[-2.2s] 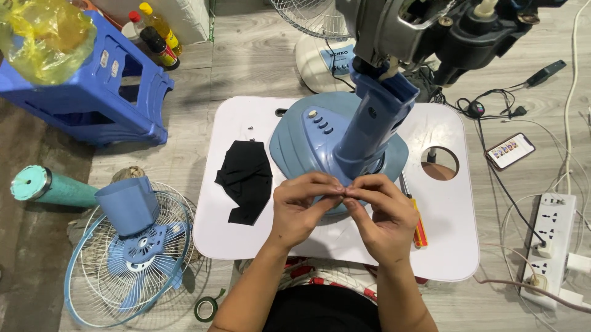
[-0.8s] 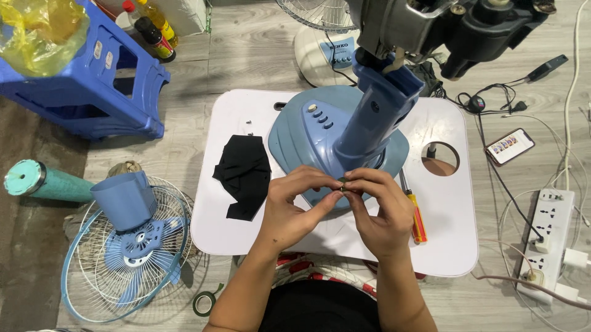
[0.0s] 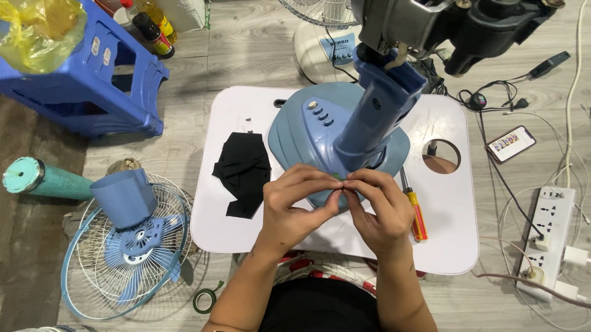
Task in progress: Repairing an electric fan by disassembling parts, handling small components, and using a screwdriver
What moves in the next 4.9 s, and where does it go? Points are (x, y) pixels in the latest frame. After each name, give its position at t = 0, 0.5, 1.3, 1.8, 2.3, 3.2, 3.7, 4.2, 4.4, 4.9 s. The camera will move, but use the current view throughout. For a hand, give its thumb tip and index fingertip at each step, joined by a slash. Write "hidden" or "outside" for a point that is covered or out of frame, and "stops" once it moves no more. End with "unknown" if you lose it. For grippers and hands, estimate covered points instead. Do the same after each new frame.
small metal part with green tape strip: (341, 181) (340, 179) (340, 184) (343, 184) (343, 184) (324, 187) (326, 182) (342, 173) (340, 174) (343, 177)
left hand: (340, 190)/(341, 186) (338, 186)/(337, 185) (336, 186)/(340, 184) (335, 186)/(337, 187) (332, 188)/(340, 191) (328, 197)/(331, 158) (327, 193)/(340, 156) (338, 183)/(344, 176) stops
right hand: (345, 181)/(344, 183) (343, 179)/(345, 177) (345, 178)/(342, 182) (345, 180)/(345, 180) (343, 183)/(340, 181) (344, 189)/(338, 190) (342, 193)/(340, 190) (345, 180)/(357, 186) (339, 184)/(350, 192) (343, 185)/(351, 181)

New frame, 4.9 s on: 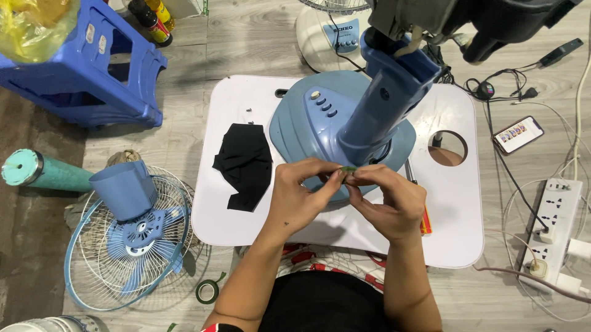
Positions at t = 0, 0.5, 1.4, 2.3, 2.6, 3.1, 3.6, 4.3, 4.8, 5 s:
small metal part with green tape strip: (348, 171) (353, 170) (346, 181) (342, 184) (341, 186) (340, 184) (337, 178) (351, 184) (354, 183) (355, 176)
left hand: (342, 174)/(345, 172) (346, 182)/(350, 163) (340, 175)/(349, 164) (343, 177)/(345, 155) (340, 176)/(345, 156) (341, 174)/(345, 152) (343, 174)/(343, 154) (350, 182)/(349, 155) (350, 188)/(350, 168) (352, 182)/(350, 171)
right hand: (347, 178)/(356, 175) (356, 170)/(367, 176) (353, 170)/(355, 175) (352, 171)/(352, 176) (350, 173)/(351, 177) (351, 171)/(352, 174) (348, 170)/(348, 173) (356, 170)/(355, 173) (358, 168)/(359, 177) (362, 168)/(361, 177)

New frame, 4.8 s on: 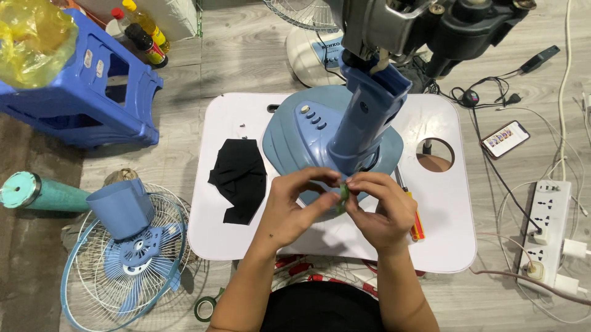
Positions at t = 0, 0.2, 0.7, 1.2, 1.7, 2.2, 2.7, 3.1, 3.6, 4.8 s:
small metal part with green tape strip: (344, 192) (344, 185) (343, 185) (339, 184) (337, 186) (338, 180) (340, 179) (342, 182) (338, 182) (356, 196)
left hand: (340, 197)/(339, 178) (341, 191)/(339, 181) (340, 191)/(345, 180) (333, 186)/(338, 180) (332, 189)/(340, 182) (332, 185)/(336, 180) (335, 181)/(336, 180) (341, 184)/(339, 182) (336, 184)/(336, 181) (356, 202)/(354, 203)
right hand: (348, 178)/(348, 186) (351, 178)/(350, 186) (342, 186)/(352, 186) (337, 190)/(347, 188) (337, 192)/(348, 192) (341, 184)/(353, 179) (340, 185)/(348, 182) (340, 185)/(349, 183) (338, 187)/(343, 182) (355, 199)/(359, 192)

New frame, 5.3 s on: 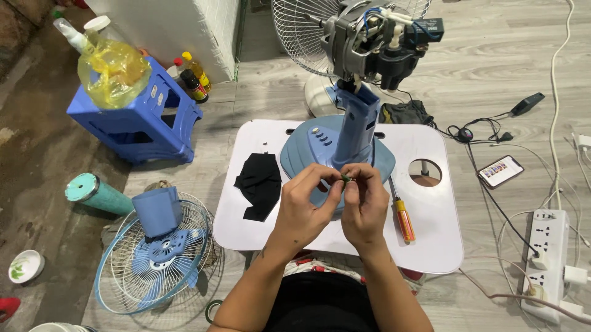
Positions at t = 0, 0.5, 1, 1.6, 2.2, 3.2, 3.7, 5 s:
small metal part with green tape strip: (345, 178) (346, 184) (341, 185) (354, 188) (353, 191) (354, 192) (354, 191) (342, 190)
left hand: (343, 180)/(344, 181) (340, 186)/(344, 183) (337, 183)/(342, 186) (337, 184)/(346, 187) (338, 183)/(348, 178) (342, 186)/(345, 187) (341, 187)/(342, 188) (333, 197)/(329, 194)
right hand: (350, 179)/(345, 179) (350, 184)/(347, 179) (343, 187)/(345, 186) (351, 186)/(353, 188) (346, 190)/(349, 194) (348, 193)/(352, 197) (349, 189)/(350, 193) (336, 199)/(339, 195)

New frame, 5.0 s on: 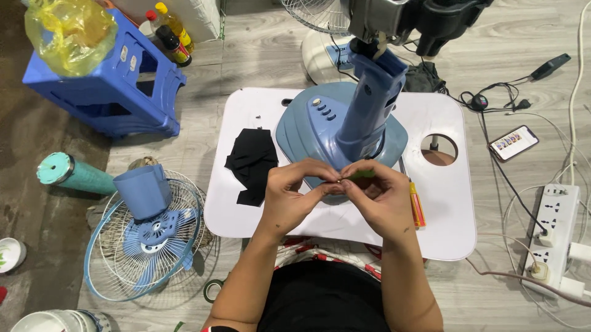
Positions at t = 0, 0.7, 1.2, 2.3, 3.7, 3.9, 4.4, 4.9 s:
small metal part with green tape strip: (351, 176) (338, 175) (343, 172) (342, 176) (346, 173) stops
left hand: (341, 185)/(337, 183) (328, 175)/(327, 170) (328, 172)/(333, 169) (329, 175)/(332, 173) (334, 173)/(333, 169) (334, 171)/(336, 170) (332, 167)/(336, 166) (339, 175)/(337, 168)
right hand: (343, 184)/(347, 180) (331, 177)/(336, 175) (338, 177)/(342, 176) (334, 181)/(341, 179) (336, 176)/(346, 179) (338, 174)/(346, 177) stops

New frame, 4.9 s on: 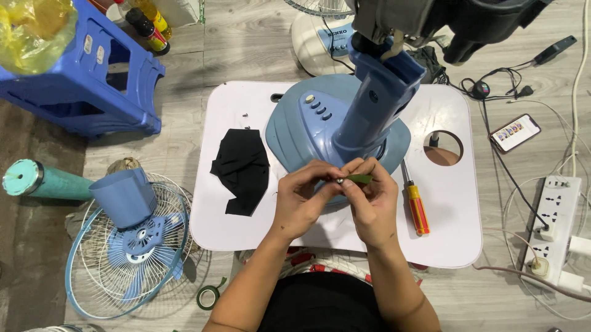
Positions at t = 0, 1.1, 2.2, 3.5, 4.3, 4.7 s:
small metal part with green tape strip: (353, 179) (345, 181) (343, 179) (339, 180) (337, 180) (342, 177)
left hand: (345, 185)/(344, 177) (336, 185)/(333, 179) (336, 179)/(335, 175) (335, 185)/(334, 176) (330, 178)/(333, 175) (332, 180)/(336, 178)
right hand: (343, 178)/(350, 187) (338, 180)/(342, 179) (338, 177)/(342, 176) (335, 182)/(344, 182) stops

